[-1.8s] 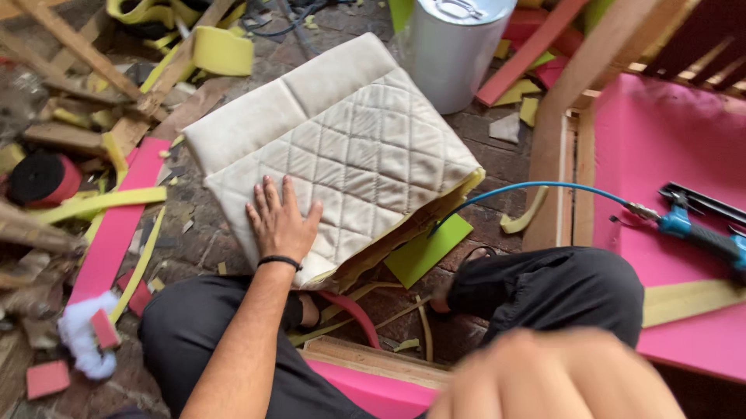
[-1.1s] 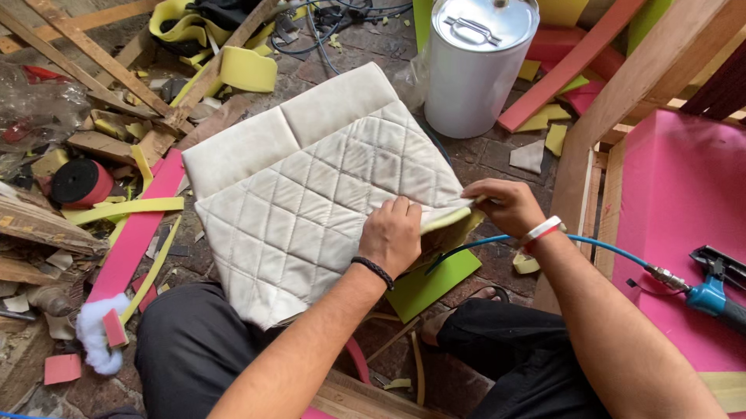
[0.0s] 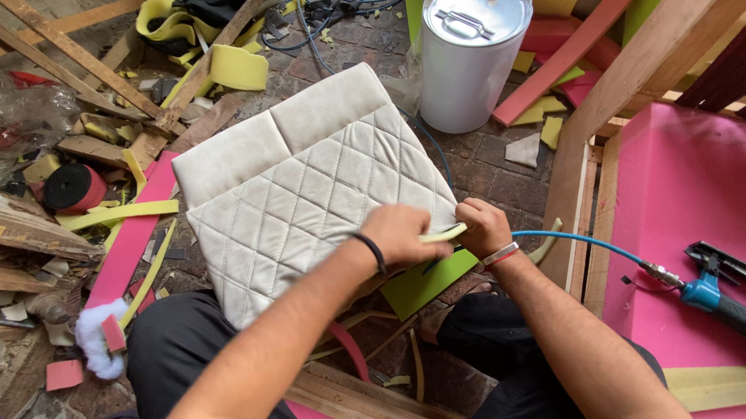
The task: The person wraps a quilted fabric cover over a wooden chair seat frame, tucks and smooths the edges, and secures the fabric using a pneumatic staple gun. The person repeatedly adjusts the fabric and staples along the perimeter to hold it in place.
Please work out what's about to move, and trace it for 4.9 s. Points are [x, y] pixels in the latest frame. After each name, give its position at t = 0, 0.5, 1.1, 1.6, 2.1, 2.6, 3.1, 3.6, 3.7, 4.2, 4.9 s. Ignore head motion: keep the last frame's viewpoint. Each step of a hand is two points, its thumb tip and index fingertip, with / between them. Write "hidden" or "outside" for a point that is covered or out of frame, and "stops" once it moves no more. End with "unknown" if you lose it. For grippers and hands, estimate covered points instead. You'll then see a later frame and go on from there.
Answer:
cream quilted fabric seat cover: [312, 192] [315, 190] [296, 191] [303, 190] [301, 186] [303, 185] [302, 185] [299, 195] [301, 196] [303, 196] [328, 178]
blue pneumatic staple gun: [716, 285] [716, 285] outside [642, 254] [465, 270] [463, 267] [455, 272] [383, 168] [320, 150] [357, 161] [355, 174]
left hand: [434, 230]/[419, 225] [455, 221]/[458, 186] [448, 217]/[448, 185] [446, 219]/[449, 185] [444, 216]/[448, 185] [431, 222]/[448, 185] [421, 220]/[449, 182] [333, 302]/[340, 253] [323, 294]/[325, 252] [320, 284]/[321, 267] [329, 260]/[330, 247]
right hand: [453, 223]/[465, 220] [459, 218]/[468, 218] [730, 288]/[723, 315] [616, 248]/[617, 259] [454, 265]/[451, 253] [450, 263]/[447, 254] [443, 268]/[438, 259] [402, 209]/[414, 153] [369, 184]/[347, 130] [368, 182]/[349, 153] [359, 252]/[372, 237]

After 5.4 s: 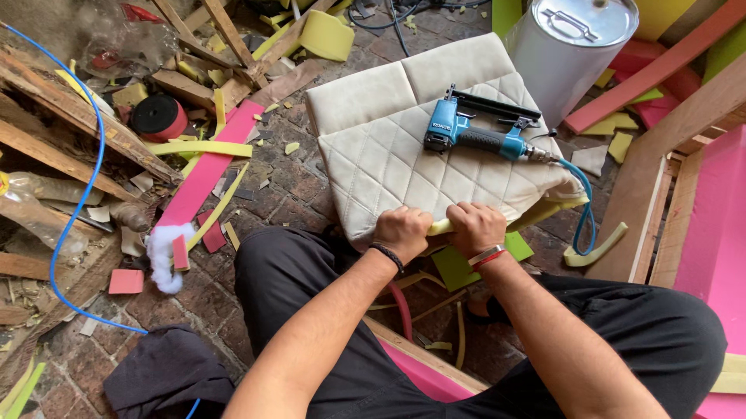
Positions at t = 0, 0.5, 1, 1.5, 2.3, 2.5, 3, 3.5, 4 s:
blue pneumatic staple gun: [480, 128] [480, 128] [480, 128] [477, 125] [492, 259] [461, 266] [441, 262] [505, 252] [483, 232]
left hand: [421, 223]/[423, 227] [442, 210]/[439, 170] [435, 226]/[449, 181] [435, 223]/[447, 178] [426, 217]/[441, 175] [424, 211]/[439, 175] [419, 206]/[437, 176] [418, 214]/[434, 172] [457, 207]/[446, 185]
right hand: [445, 225]/[456, 222] [450, 226]/[451, 226] [447, 234]/[447, 227] [459, 152]/[473, 104] [507, 248]/[488, 241] [475, 255]/[456, 250] [449, 241]/[446, 260] [516, 247]/[505, 269] [504, 216]/[476, 213]

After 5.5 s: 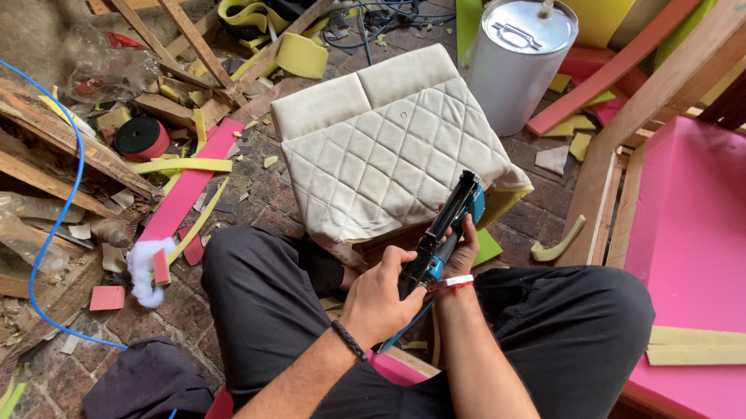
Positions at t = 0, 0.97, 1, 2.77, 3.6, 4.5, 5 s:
blue pneumatic staple gun: [445, 233] [388, 156] [389, 154] [505, 239] [733, 416] [688, 386] [700, 410]
left hand: [421, 289]/[408, 255] [353, 210]/[342, 192] [355, 210]/[343, 193] [440, 271]/[442, 244] [617, 386]/[637, 360] [578, 370]/[604, 345] [585, 387]/[616, 366]
right hand: [469, 214]/[443, 208] [386, 170]/[401, 160] [386, 169]/[402, 160] [492, 253]/[514, 237] unknown

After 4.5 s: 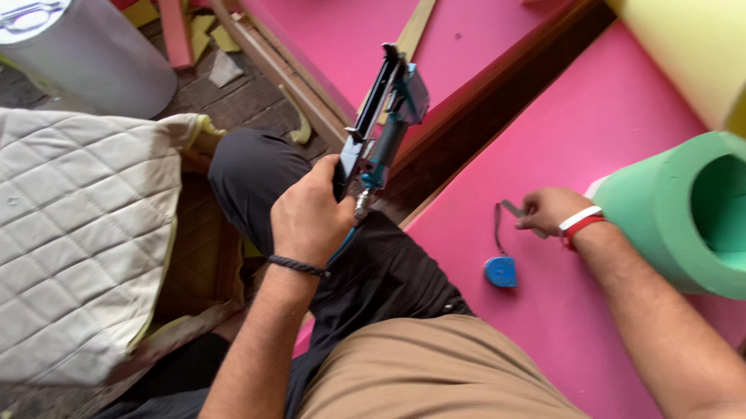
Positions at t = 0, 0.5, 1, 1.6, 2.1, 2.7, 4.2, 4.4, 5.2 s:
blue pneumatic staple gun: [382, 122] [399, 126] [406, 130] [401, 143] [372, 118] [172, 154] [198, 189] [198, 191] [203, 183]
gray strip of staples: [519, 214] [525, 209] [488, 125] [404, 124] hidden hidden hidden hidden hidden
left hand: [348, 189]/[339, 158] [362, 190]/[356, 160] [364, 193]/[364, 163] [368, 195]/[363, 167] [347, 195]/[337, 161] [185, 273]/[172, 242] unknown
right hand: [515, 224]/[525, 217] [531, 223]/[536, 218] [492, 134]/[486, 109] [414, 121]/[397, 118] [426, 98]/[417, 79] [175, 119]/[168, 134] [198, 182]/[184, 187] [196, 181]/[184, 188] [198, 177]/[190, 184]

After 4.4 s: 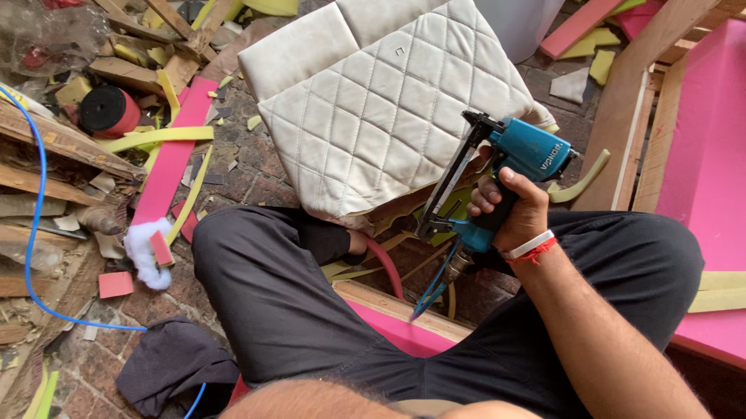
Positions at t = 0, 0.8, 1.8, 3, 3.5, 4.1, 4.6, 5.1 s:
blue pneumatic staple gun: [495, 177] [503, 175] [395, 65] [397, 74] [397, 74] [397, 74] [396, 73] [437, 217]
right hand: [505, 170]/[483, 158] [507, 168]/[489, 160] [417, 86]/[379, 67] [421, 180]/[425, 176] [419, 186]/[423, 185] [428, 133]/[421, 118] [396, 97]/[398, 54] [466, 199]/[444, 205]

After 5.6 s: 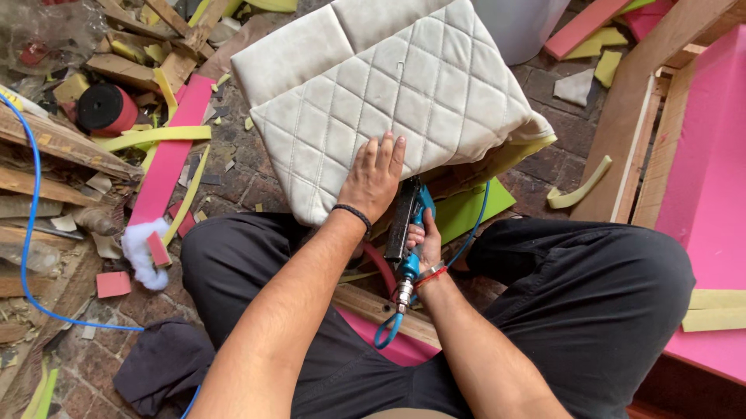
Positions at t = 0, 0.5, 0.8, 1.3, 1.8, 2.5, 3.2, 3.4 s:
blue pneumatic staple gun: [410, 227] [414, 223] [464, 207] [455, 200] [455, 194] [432, 203] [493, 188] [514, 164]
left hand: [389, 167]/[399, 136] [386, 167]/[396, 134] [448, 145]/[441, 100] [458, 135]/[485, 95] [452, 137]/[478, 97] [407, 164]/[439, 126] [410, 175]/[428, 129] [380, 188]/[374, 146]
right hand: [430, 202]/[423, 228] [435, 202]/[427, 225] [488, 205]/[472, 230] [482, 191]/[465, 202] [475, 178]/[469, 201] [453, 183]/[435, 190] [501, 173]/[486, 178] [507, 157]/[506, 161]

